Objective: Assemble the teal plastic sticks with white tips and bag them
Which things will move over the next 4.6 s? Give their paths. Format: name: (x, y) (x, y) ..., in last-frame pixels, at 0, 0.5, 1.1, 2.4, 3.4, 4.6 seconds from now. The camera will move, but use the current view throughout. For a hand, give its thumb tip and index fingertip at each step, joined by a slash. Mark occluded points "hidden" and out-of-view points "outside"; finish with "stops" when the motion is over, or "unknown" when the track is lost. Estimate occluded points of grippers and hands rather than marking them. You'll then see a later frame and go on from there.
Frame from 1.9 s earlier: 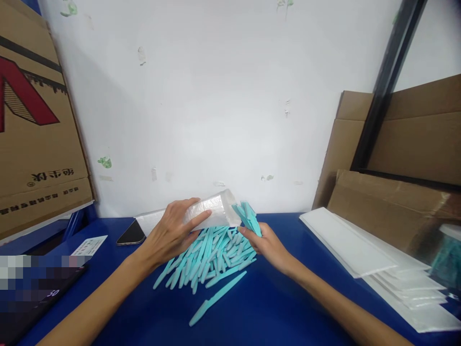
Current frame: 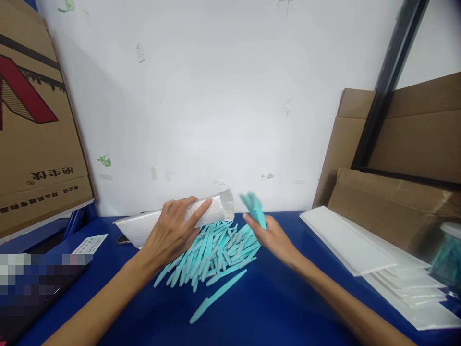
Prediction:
white bubble mailer: (180, 220) (201, 245) (202, 249) (199, 246) (184, 227) (202, 250)
bundle of teal plastic sticks: (256, 214) (285, 208) (275, 214) (274, 214) (247, 228) (258, 251)
left hand: (194, 221)/(210, 202) (217, 247)/(232, 219) (224, 251)/(232, 226) (221, 250)/(236, 215) (202, 231)/(211, 204) (216, 262)/(240, 232)
right hand: (246, 218)/(259, 234) (277, 198)/(268, 218) (264, 207)/(256, 228) (262, 207)/(241, 220) (243, 239)/(252, 254) (253, 283)/(235, 236)

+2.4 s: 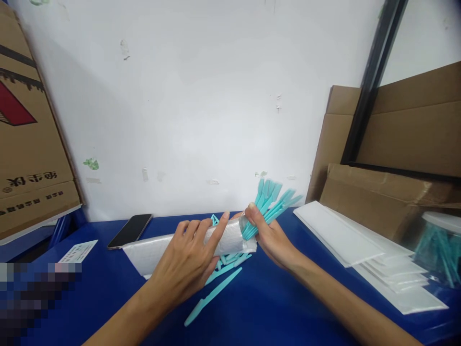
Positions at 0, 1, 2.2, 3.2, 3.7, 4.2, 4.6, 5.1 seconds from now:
white bubble mailer: (191, 248) (176, 229) (194, 252) (136, 206) (132, 210) (211, 268) (236, 282) (268, 256)
bundle of teal plastic sticks: (266, 211) (239, 226) (252, 249) (194, 178) hidden hidden hidden hidden
left hand: (214, 250)/(228, 215) (194, 232)/(203, 204) (210, 263)/(232, 231) (178, 205)/(152, 172) (177, 207)/(144, 168) (211, 217)/(220, 204) (222, 236)/(233, 221) (206, 216)/(214, 215)
right hand: (253, 205)/(234, 219) (235, 238)/(246, 252) (246, 281)/(229, 235) (175, 141)/(179, 146) (167, 203)/(176, 204) (238, 202)/(232, 184) (272, 224)/(262, 225) (287, 203)/(285, 198)

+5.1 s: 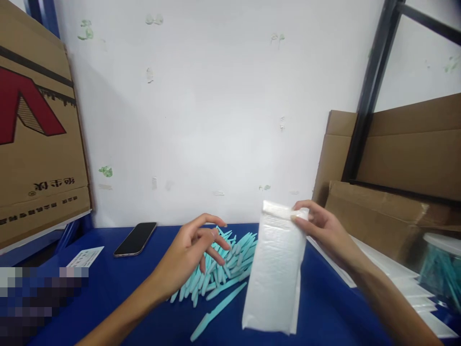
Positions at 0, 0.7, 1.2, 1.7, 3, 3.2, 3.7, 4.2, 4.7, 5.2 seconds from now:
white bubble mailer: (277, 269) (301, 268) (302, 267) (302, 267) (302, 269) (300, 272) (299, 268) (299, 264) (299, 261) (297, 261)
left hand: (220, 227)/(226, 226) (200, 232)/(206, 231) (190, 231)/(196, 233) (187, 235)/(192, 236) (189, 239)/(194, 241) (188, 238)/(193, 240) stops
right hand: (294, 219)/(291, 213) (287, 236)/(278, 231) (277, 233)/(270, 233) (289, 221)/(287, 222) (286, 234)/(291, 235) (289, 232)/(293, 234) (292, 228)/(290, 228) unknown

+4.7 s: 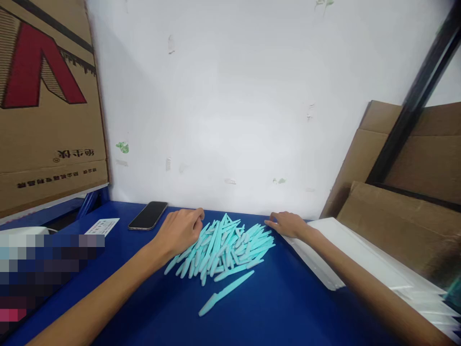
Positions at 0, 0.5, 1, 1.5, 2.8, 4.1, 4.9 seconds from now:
bundle of teal plastic sticks: hidden hidden hidden hidden (188, 246) (206, 228) (201, 258)
left hand: (197, 219)/(201, 221) (196, 220)/(200, 222) (191, 219)/(189, 223) (185, 239)/(181, 242) (201, 244)/(192, 245) (222, 222)/(213, 230) (232, 261)/(230, 246)
right hand: (268, 221)/(272, 220) (280, 228)/(280, 223) (319, 229)/(326, 226) (306, 213)/(304, 210) (291, 222)/(287, 222) (265, 181)/(250, 177) (226, 237)/(217, 241)

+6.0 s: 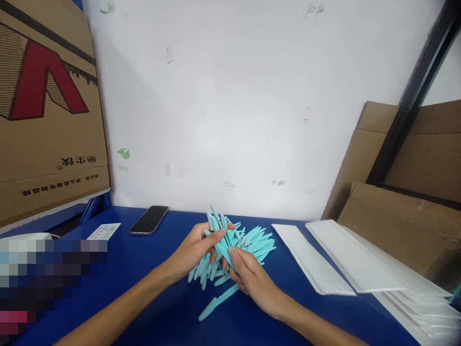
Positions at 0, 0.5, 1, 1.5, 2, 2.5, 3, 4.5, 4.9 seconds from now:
bundle of teal plastic sticks: (223, 241) (225, 240) (229, 236) (228, 238) (228, 235) (240, 222) (236, 225) (238, 225) (234, 229)
single teal plastic stick: hidden hidden (188, 264) (180, 255) (198, 206) (206, 209) (222, 234) hidden hidden
left hand: (229, 228)/(237, 229) (232, 231)/(230, 242) (200, 239)/(195, 243) (190, 244)/(188, 248) (194, 215)/(204, 203) (208, 207)/(203, 204) (219, 219)/(220, 222) (215, 243)/(207, 243) (219, 241)/(207, 246)
right hand: (231, 249)/(226, 271) (234, 247)/(232, 270) (237, 244)/(236, 266) (236, 246)/(236, 269) (238, 241)/(236, 264) (249, 228)/(248, 247) (246, 232)/(247, 252) (246, 234)/(246, 251) (244, 236)/(248, 253)

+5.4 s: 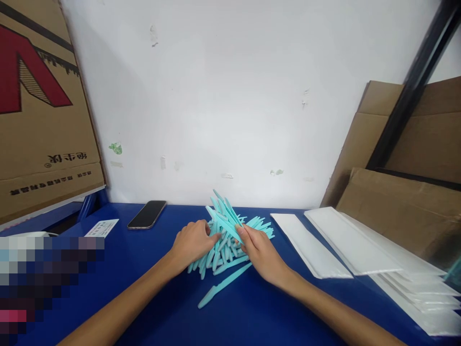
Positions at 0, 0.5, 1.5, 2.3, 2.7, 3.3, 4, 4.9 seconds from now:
bundle of teal plastic sticks: (229, 220) (228, 221) (235, 216) (243, 213) (231, 227) (231, 244) (229, 257) (236, 218)
small bunch of teal plastic sticks: (202, 252) (204, 250) (206, 235) (218, 225) (222, 232) hidden hidden hidden
left hand: (220, 233)/(208, 236) (210, 235)/(208, 240) (213, 219)/(204, 224) (219, 237)/(213, 235) (220, 236)/(217, 228) (217, 238)/(215, 239) (219, 246)/(213, 249) (220, 220)/(212, 196)
right hand: (238, 229)/(242, 245) (238, 228)/(243, 245) (243, 222)/(245, 239) (250, 215)/(249, 232) (239, 225)/(245, 244) (230, 237)/(236, 253) (229, 246)/(232, 270) (240, 222)/(242, 244)

